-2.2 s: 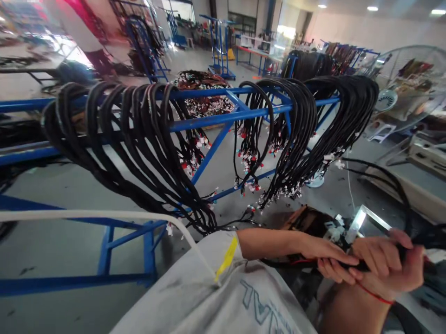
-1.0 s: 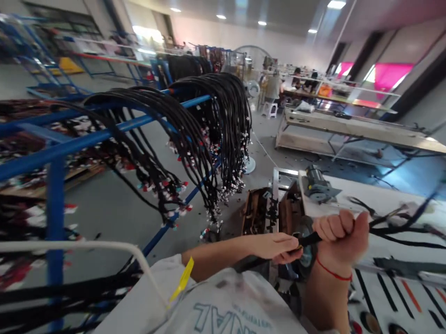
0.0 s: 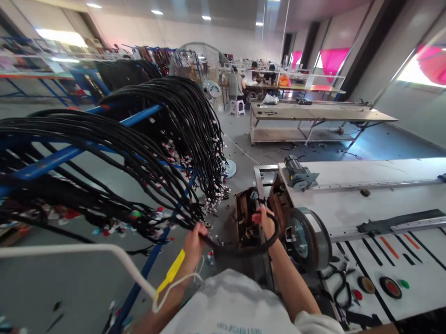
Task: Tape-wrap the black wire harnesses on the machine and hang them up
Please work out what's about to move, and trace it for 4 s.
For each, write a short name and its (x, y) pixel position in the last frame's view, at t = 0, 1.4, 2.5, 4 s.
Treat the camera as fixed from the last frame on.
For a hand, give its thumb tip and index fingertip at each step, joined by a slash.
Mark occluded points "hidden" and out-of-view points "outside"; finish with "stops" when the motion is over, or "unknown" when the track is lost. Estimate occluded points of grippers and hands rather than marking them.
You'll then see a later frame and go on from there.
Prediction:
black wire harness: (244, 252) (227, 222) (288, 252) (289, 226)
left hand: (206, 220)/(199, 235) (237, 220)/(239, 225) (282, 257)/(276, 264) (287, 225)/(281, 231)

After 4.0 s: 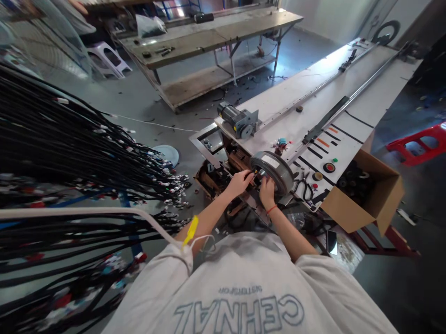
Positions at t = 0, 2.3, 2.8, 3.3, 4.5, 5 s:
black wire harness: (254, 175) hidden hidden (273, 161) (244, 208) (260, 188)
long dark metal sliding clamp: (326, 119) (326, 119) (297, 148) (302, 144) (311, 138) (311, 138)
right hand: (262, 177)/(260, 176) (286, 130)/(287, 136) (298, 134)/(300, 142) (301, 141)/(294, 140) (323, 180)/(326, 173) (314, 184)/(331, 191)

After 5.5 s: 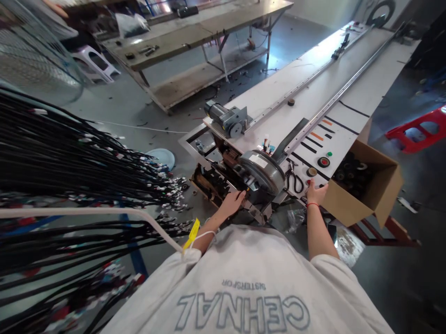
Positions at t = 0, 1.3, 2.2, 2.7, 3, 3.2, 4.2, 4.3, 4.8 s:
black wire harness: (247, 189) (236, 201) (242, 197) (242, 195) (247, 191) (245, 188) (279, 157) stops
left hand: (247, 192)/(242, 203) (234, 201)/(232, 212) (245, 203)/(241, 209) (238, 198)/(237, 206) (244, 192)/(243, 201) (240, 190)/(243, 197) (259, 202)/(246, 187) (264, 203)/(249, 182) (255, 201)/(243, 186)

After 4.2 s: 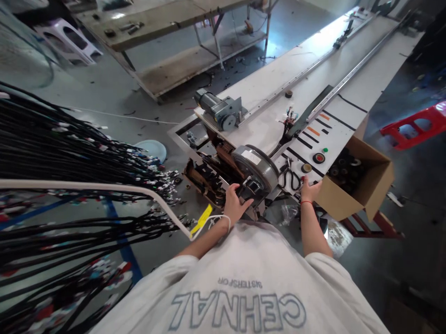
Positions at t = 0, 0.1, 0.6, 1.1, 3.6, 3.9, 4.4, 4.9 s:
black wire harness: (273, 154) (273, 154) (273, 154) (231, 200) (278, 149) (277, 153) (275, 147) (275, 147)
black-handled scissors: (289, 173) (289, 173) (289, 173) (289, 173) (289, 173) (287, 178) (243, 189) (288, 213)
left hand: (252, 199)/(239, 184) (256, 200)/(242, 179) (248, 198)/(236, 182) (223, 210)/(222, 212) (245, 173)/(242, 181) (247, 180)/(239, 178) (236, 168)/(229, 152) (232, 170)/(233, 169)
right hand: (306, 176)/(321, 181) (306, 176)/(321, 181) (305, 177)/(320, 182) (305, 176)/(320, 181) (268, 153)/(262, 162) (290, 188)/(294, 181) (240, 177)/(235, 201) (286, 197)/(282, 219)

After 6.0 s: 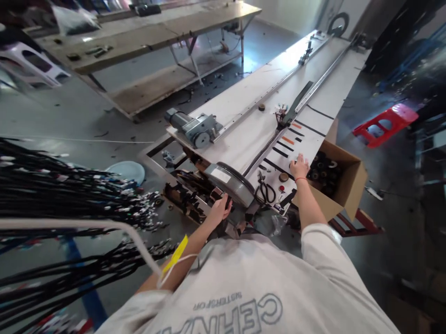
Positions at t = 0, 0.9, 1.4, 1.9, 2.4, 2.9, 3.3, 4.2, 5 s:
black wire harness: (229, 200) (208, 215) (207, 202) (206, 202) (207, 209) (202, 217) (200, 219) (206, 212) (198, 221)
left hand: (227, 192)/(229, 206) (200, 225)/(197, 239) (208, 198)/(206, 209) (208, 198)/(207, 208) (214, 208)/(212, 211) (206, 225)/(205, 233) (205, 227)/(206, 231) (216, 213)/(215, 214) (196, 232)/(196, 235)
right hand: (293, 163)/(297, 158) (293, 164)/(300, 158) (232, 200)/(227, 198) (220, 201)/(219, 197) (210, 196)/(207, 185) (280, 184)/(299, 182) (281, 184)/(299, 183) (283, 185)/(294, 188) (284, 184)/(295, 188)

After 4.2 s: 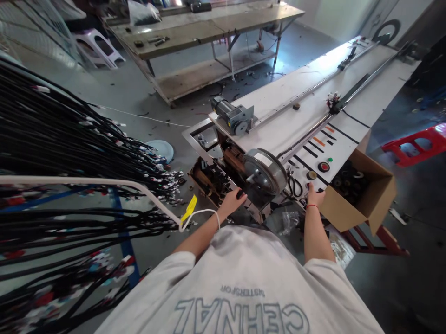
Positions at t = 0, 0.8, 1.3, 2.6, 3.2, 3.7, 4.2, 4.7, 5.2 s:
black wire harness: (245, 190) (235, 197) (241, 192) (240, 191) (245, 189) (237, 198) (240, 193) (245, 187) (237, 199)
left hand: (246, 195)/(245, 197) (226, 209)/(224, 212) (239, 198)/(237, 203) (233, 200)/(229, 208) (242, 193)/(241, 201) (228, 213)/(224, 215) (232, 201)/(231, 208) (246, 190)/(245, 191) (227, 213)/(224, 215)

